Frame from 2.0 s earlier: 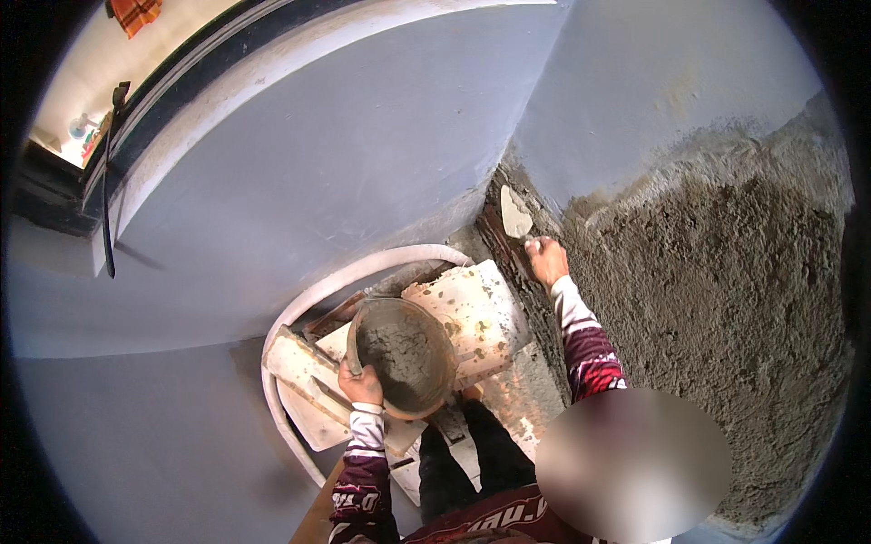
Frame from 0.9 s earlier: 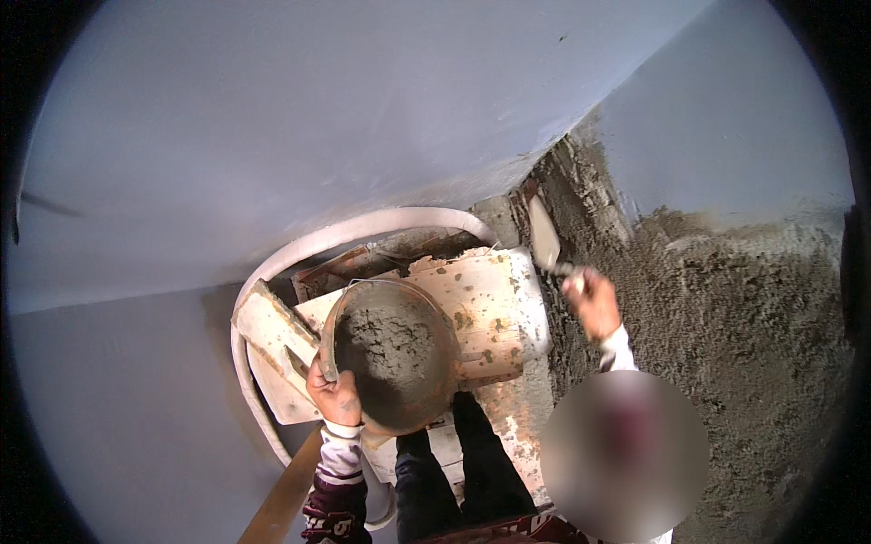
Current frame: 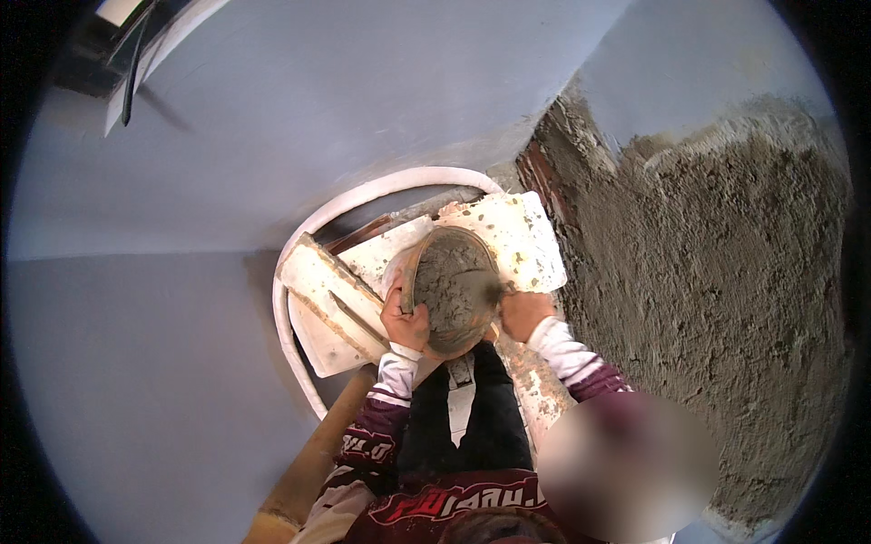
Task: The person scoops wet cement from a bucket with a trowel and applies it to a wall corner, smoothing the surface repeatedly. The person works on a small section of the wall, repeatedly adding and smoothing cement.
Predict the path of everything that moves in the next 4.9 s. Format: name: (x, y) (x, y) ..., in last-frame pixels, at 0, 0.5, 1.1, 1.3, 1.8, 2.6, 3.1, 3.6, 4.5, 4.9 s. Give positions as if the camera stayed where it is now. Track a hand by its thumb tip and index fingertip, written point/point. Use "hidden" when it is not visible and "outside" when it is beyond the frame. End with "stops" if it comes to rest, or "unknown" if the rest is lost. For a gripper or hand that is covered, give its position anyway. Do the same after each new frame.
pointed steel trowel with wooden handle: (480, 290) (461, 308) (474, 301) (456, 324) (460, 324) (554, 250) (567, 232) (569, 228) (585, 224) (578, 241)
left hand: (415, 304)/(407, 276) (411, 305)/(405, 275) (431, 307)/(418, 275) (432, 308)/(430, 289) (421, 310)/(420, 285) (401, 312)/(397, 281) (411, 313)/(407, 283) (429, 320)/(426, 289) (429, 315)/(426, 287) (404, 309)/(398, 281)
right hand: (500, 323)/(511, 314) (498, 329)/(497, 313) (502, 319)/(504, 303) (479, 345)/(475, 328) (480, 347)/(480, 330) (559, 281)/(569, 273) (563, 247)/(559, 257) (564, 247)/(562, 254) (593, 247)/(587, 250) (583, 261)/(578, 264)

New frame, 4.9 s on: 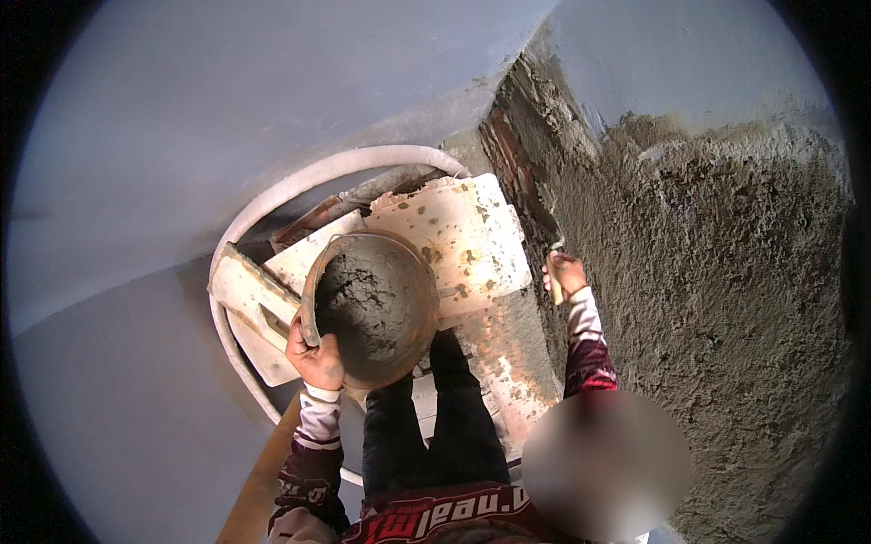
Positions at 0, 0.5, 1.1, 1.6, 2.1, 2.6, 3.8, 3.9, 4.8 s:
pointed steel trowel with wooden handle: (550, 230) (418, 291) (390, 334) (442, 263) (520, 179) (538, 197) (384, 336) (386, 337) (410, 324)
left hand: (325, 337)/(314, 305) (352, 337)/(339, 303) (359, 348)/(357, 326) (341, 342)/(330, 313) (336, 345)/(322, 310) (341, 344)/(325, 309) (364, 357)/(362, 338) (364, 357)/(363, 341) (357, 344)/(342, 307)
right hand: (554, 254)/(548, 256) (472, 312)/(472, 290) (416, 357)/(413, 335) (462, 300)/(469, 280) (517, 198)/(509, 207) (541, 211)/(534, 220) (412, 348)/(407, 327) (415, 352)/(410, 330) (450, 331)/(449, 309)

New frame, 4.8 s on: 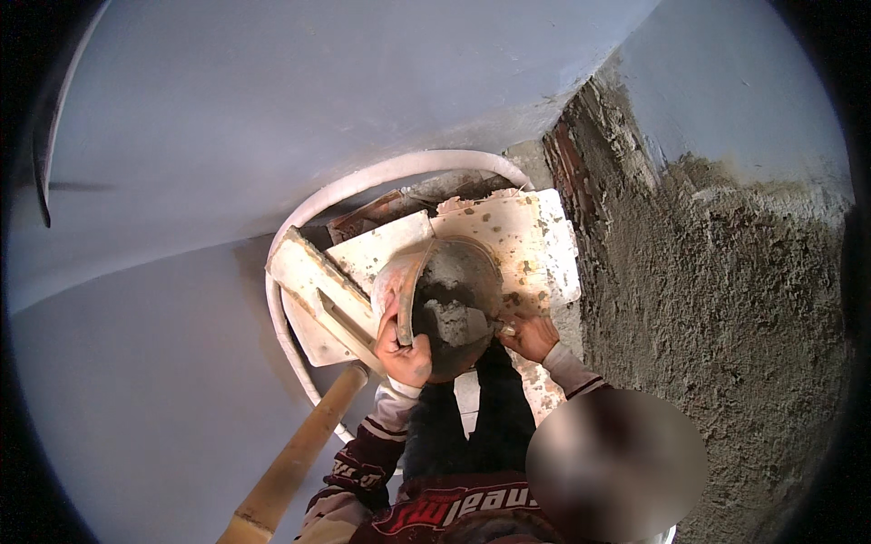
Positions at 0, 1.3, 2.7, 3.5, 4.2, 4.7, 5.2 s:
round cement bucket: (444, 307) (433, 298) stops
pointed steel trowel with wooden handle: (463, 324) (542, 226) (593, 184) (572, 154) (591, 130) (617, 151) (593, 157)
left hand: (415, 338)/(404, 302) (390, 328)/(377, 296) (392, 326)/(379, 293) (399, 326)/(385, 293) (393, 317)/(382, 285) (384, 320)/(375, 291) (386, 307)/(382, 282)
right hand: (499, 335)/(501, 313) (549, 265)/(559, 252) (584, 218)/(579, 222) (569, 177)/(563, 183) (583, 153)/(579, 160) (609, 182)/(602, 172) (575, 185)/(589, 180)

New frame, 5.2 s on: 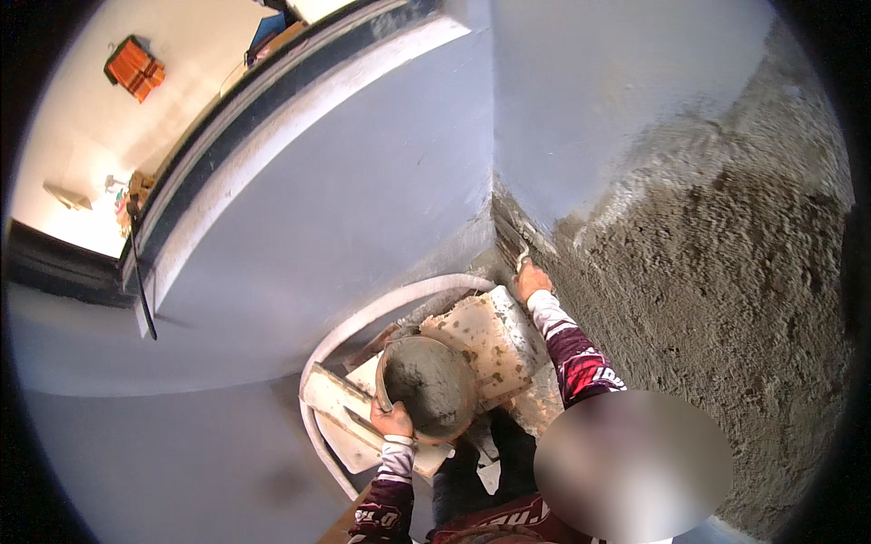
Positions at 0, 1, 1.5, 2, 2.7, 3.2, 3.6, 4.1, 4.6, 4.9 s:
round cement bucket: (426, 388) (433, 382) (436, 381) (435, 382) (437, 388) (444, 399) (438, 405) (445, 406) (468, 405) (438, 407)
pointed steel trowel with wooden handle: (523, 248) (532, 256) (513, 271) (543, 298) (471, 398) (451, 406) (463, 411) (442, 429) (474, 415) (433, 431)
left hand: (396, 405)/(389, 387) (400, 398)/(393, 382) (404, 392)/(397, 374) (406, 396)/(397, 376) (404, 398)/(396, 381) (423, 410)/(419, 389) (411, 413)/(410, 397) (421, 411)/(421, 391) (451, 410)/(452, 398) (412, 412)/(415, 395)
right hand: (515, 275)/(527, 266) (521, 279)/(532, 270) (505, 287)/(514, 283) (534, 313)/(545, 311) (495, 423)/(502, 411) (468, 418)/(471, 409) (481, 433)/(488, 430) (468, 447)/(468, 440) (485, 430)/(491, 423) (450, 449)/(457, 449)

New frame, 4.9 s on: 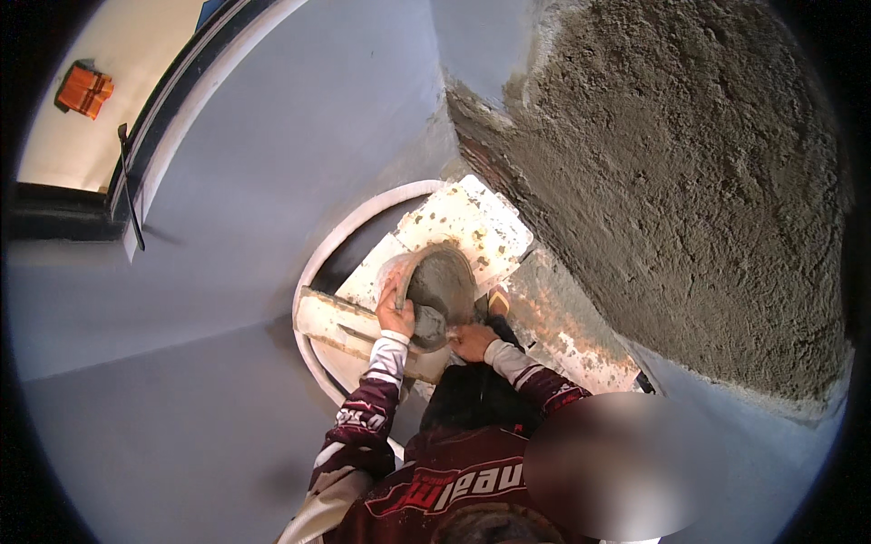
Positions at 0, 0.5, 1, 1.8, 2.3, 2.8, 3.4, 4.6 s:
round cement bucket: (431, 294) (434, 292) (440, 294) (541, 317) (526, 322) (509, 329) (494, 322) (491, 324)
pointed steel trowel with wooden handle: (431, 326) (466, 297) (432, 326) (568, 289) (540, 311) (530, 250) (500, 218) (508, 224)
left hand: (406, 303)/(406, 285) (415, 302)/(416, 286) (411, 310)/(410, 285) (512, 347)/(507, 331) (506, 350)/(497, 341) (490, 355)/(483, 351) (471, 338)/(468, 339) (463, 343)/(462, 335)
right hand: (452, 341)/(460, 344) (500, 295)/(500, 284) (450, 344)/(455, 338) (586, 307)/(586, 298) (569, 318)/(569, 313) (534, 268)/(536, 263) (511, 234)/(507, 230) (514, 247)/(518, 235)

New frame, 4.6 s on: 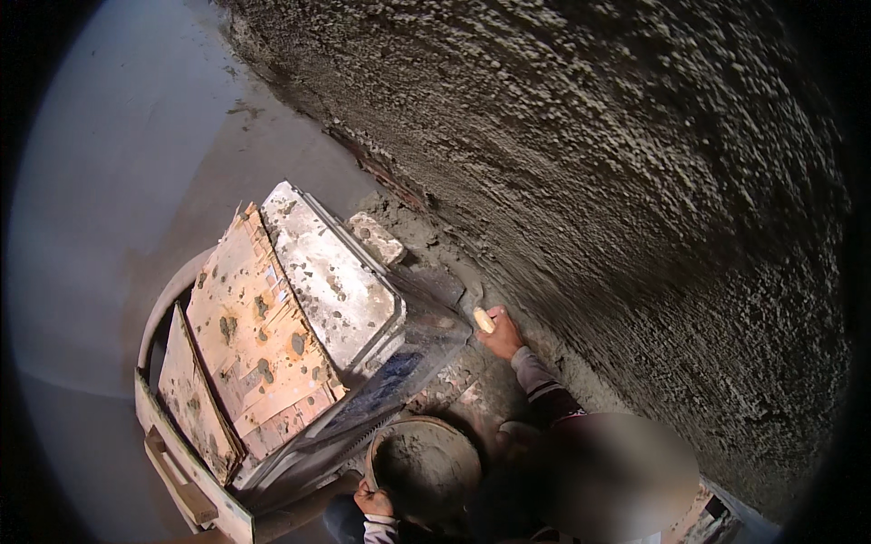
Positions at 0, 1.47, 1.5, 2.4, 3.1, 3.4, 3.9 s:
round cement bucket: (423, 469) (386, 473) stops
pointed steel trowel with wooden handle: (467, 290) hidden hidden (559, 424) (591, 435) (566, 426) (572, 426)
wooden plastering float: (184, 473) (184, 473) (184, 473) (172, 433) (508, 319) (518, 321) (519, 322)
left hand: (381, 490)/(380, 478) (370, 510)/(346, 499) (364, 519)/(341, 507) (142, 445)/(155, 414) (530, 373)/(517, 342) (530, 354)/(522, 341) (505, 317)/(505, 323)
right hand: (480, 330)/(490, 308) (554, 407)/(563, 389) (555, 408)/(564, 390) (571, 428)/(577, 411) (599, 444)/(602, 437) (588, 448)/(593, 444) (592, 450)/(592, 446)

